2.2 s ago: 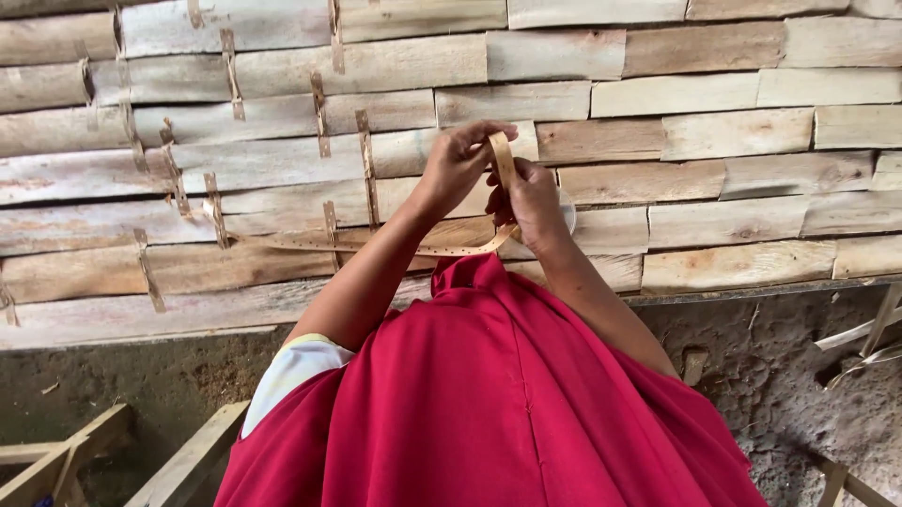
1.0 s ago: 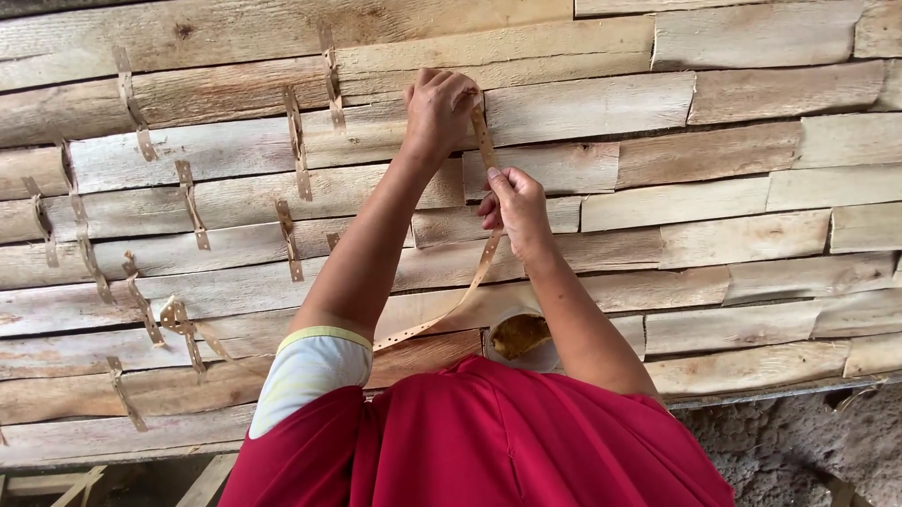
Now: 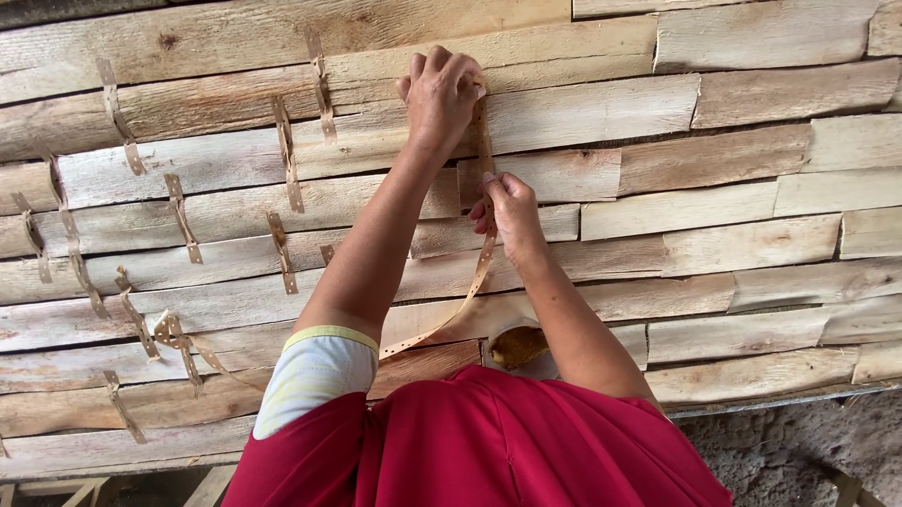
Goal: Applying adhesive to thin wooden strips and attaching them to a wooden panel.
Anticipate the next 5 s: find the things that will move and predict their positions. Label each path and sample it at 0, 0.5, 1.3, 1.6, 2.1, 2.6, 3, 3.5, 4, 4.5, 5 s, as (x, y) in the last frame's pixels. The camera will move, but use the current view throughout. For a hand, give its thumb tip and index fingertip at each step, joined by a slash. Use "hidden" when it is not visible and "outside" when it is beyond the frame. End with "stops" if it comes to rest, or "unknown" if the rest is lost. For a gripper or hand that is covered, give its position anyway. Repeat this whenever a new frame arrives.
long perforated brown paper tape: (469, 296) (466, 301) (460, 260) (460, 263) stops
left hand: (482, 89)/(478, 80) (488, 124)/(486, 81) stops
right hand: (485, 174)/(481, 195) (483, 174)/(480, 193) (545, 190)/(552, 192) (615, 180)/(630, 174) (624, 173)/(626, 171) (554, 192)/(552, 157) (559, 193)/(557, 160) (574, 188)/(569, 157) (614, 173)/(631, 170) (589, 191)/(595, 151) (595, 191)/(584, 156)

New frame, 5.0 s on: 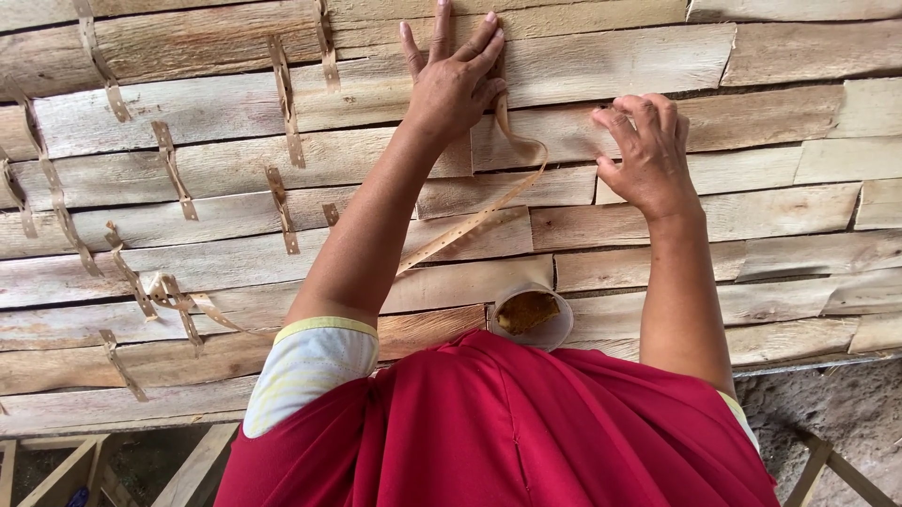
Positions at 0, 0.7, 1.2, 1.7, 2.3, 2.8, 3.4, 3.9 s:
long perforated brown paper tape: (458, 231) (456, 230) (450, 240) (447, 274) (447, 272) (442, 264) (429, 209) (431, 232)
left hand: (500, 84)/(502, 32) (500, 85)/(500, 32) (498, 87)/(500, 34) (503, 90)/(500, 32) (505, 118)/(499, 31) (508, 126)/(501, 31) (512, 129)/(493, 13) (501, 125)/(495, 15)
right hand: (608, 154)/(599, 115) (605, 154)/(608, 109) (508, 129)/(519, 133) (498, 137)/(497, 150) (494, 136)/(492, 151) (501, 132)/(495, 138) (500, 74)/(540, 49) (491, 84)/(547, 40)

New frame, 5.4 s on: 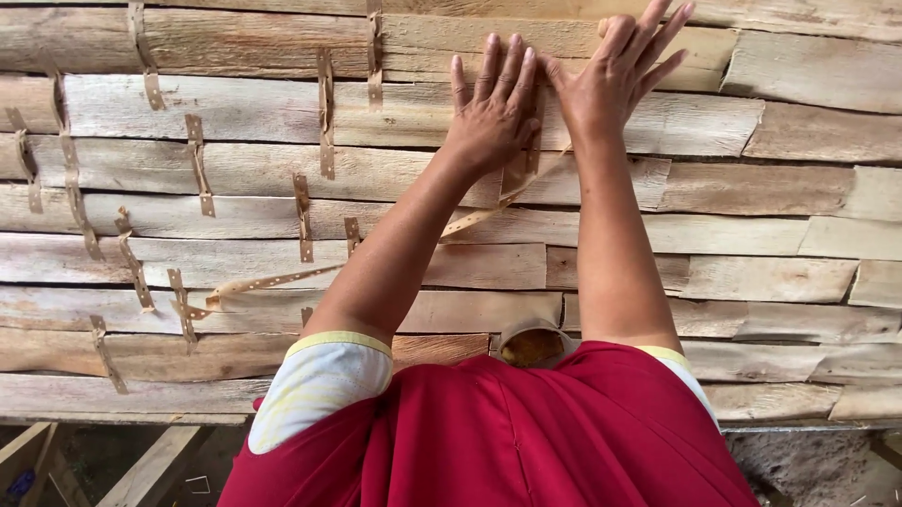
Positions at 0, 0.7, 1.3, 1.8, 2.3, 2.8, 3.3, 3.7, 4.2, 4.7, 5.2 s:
long perforated brown paper tape: (458, 225) (458, 223) (595, 290) (550, 446) (430, 361) (425, 344) (406, 370) (524, 467) (541, 360) (473, 343) (472, 325)
left hand: (539, 118)/(533, 52) (528, 120)/(550, 65) (596, 290)/(623, 230) (528, 413)/(525, 409) (501, 398)/(490, 416) (504, 357)/(503, 370) (509, 476)/(507, 493) outside (493, 384)/(516, 350) (467, 216)/(471, 157) (468, 200)/(467, 150)
right hand: (541, 57)/(609, 29) (519, 153)/(582, 121) (704, 332)/(651, 274) outside/(711, 491) (658, 324)/(651, 318) (504, 383)/(512, 347) (500, 364)/(512, 330) (570, 455)/(514, 392) (631, 284)/(621, 293) (551, 233)/(548, 239) (495, 187)/(492, 198)

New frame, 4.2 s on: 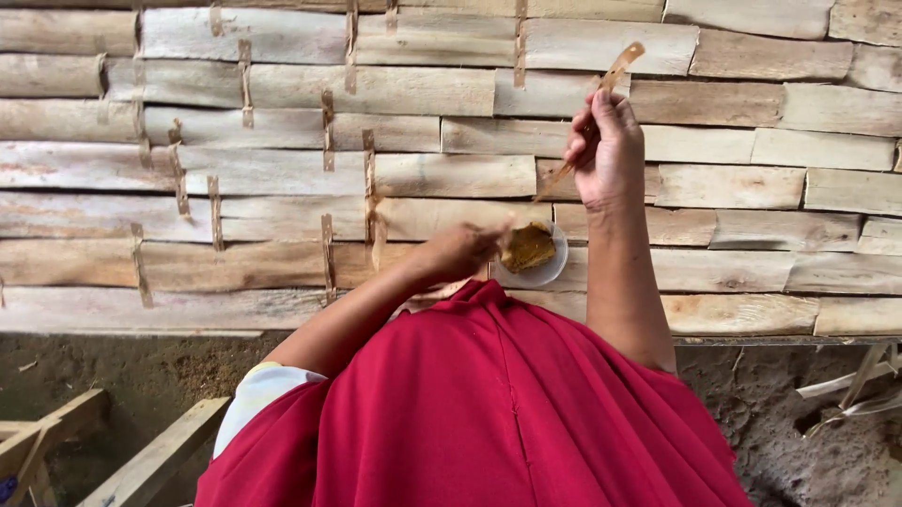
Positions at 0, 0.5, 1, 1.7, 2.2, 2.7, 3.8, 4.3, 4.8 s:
long perforated brown paper tape: (536, 200) (478, 196) (475, 207) (478, 200) (483, 213) (484, 231) (476, 241) (470, 240) (478, 218)
left hand: (496, 247)/(515, 218) (469, 123)/(471, 66) (469, 108)/(467, 67) (488, 97)/(496, 55) (491, 115)/(496, 70) (477, 89)/(498, 67) (495, 129)/(499, 62) (497, 124)/(500, 61) (497, 132)/(488, 43)
right hand: (599, 92)/(593, 103) (537, 91)/(535, 98) (491, 84)/(489, 95) (484, 80)/(481, 82) (487, 107)/(484, 107) (486, 130)/(484, 137) (483, 133)/(478, 145) (491, 134)/(482, 150) (497, 75)/(555, 36)

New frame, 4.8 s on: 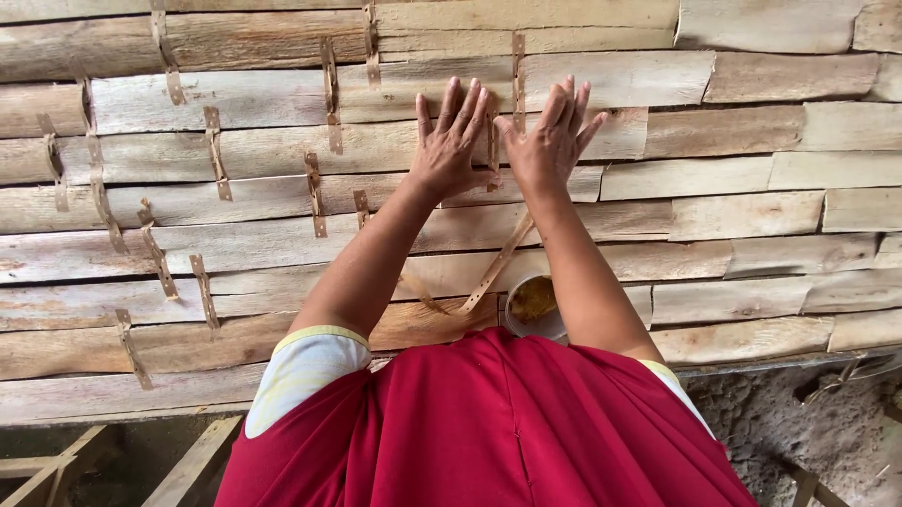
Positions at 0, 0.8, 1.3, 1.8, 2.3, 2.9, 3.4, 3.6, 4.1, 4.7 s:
long perforated brown paper tape: (486, 280) (499, 270) (502, 278) (502, 280) (501, 275) (505, 271) (508, 269) (509, 272) (520, 316) (512, 327)
left hand: (499, 183)/(485, 93) (502, 184)/(487, 93) (501, 194)/(504, 106) (499, 184)/(493, 99) (498, 180)/(487, 97) (497, 179)/(491, 97) (498, 161)/(500, 104) (497, 162)/(500, 104) (552, 256)/(558, 171) (508, 338)/(513, 353)
right hand: (496, 123)/(560, 83) (495, 118)/(541, 63) (486, 173)/(528, 116) (478, 205)/(523, 146) (507, 115)/(540, 74) (504, 117)/(524, 86) (477, 185)/(520, 136) (477, 208)/(512, 148) (571, 225)/(570, 217) (611, 248)/(611, 238)

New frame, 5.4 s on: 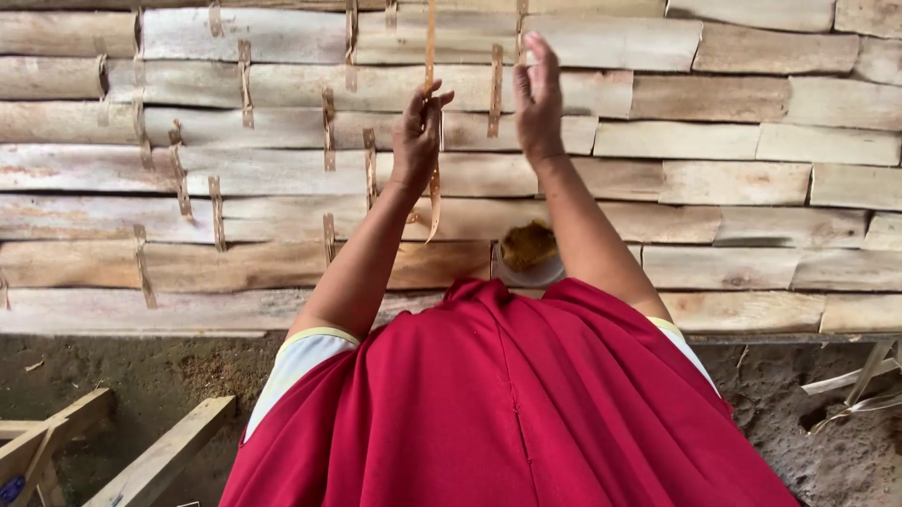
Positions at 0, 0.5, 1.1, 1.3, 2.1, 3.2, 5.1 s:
long perforated brown paper tape: (434, 176) (453, 125) (439, 132) (463, 189) (498, 268) (474, 271) (430, 230)
left hand: (437, 105)/(441, 84) (446, 66)/(448, 38) (449, 51)/(463, 40) (503, 127)/(522, 123) (506, 264)/(505, 284) (465, 278)/(480, 248) unknown
right hand: (518, 63)/(524, 36) (470, 27)/outside (490, 48)/outside (524, 98)/(526, 78) (534, 280)/(521, 245) (472, 203)/(451, 215) (432, 158)/(428, 172)

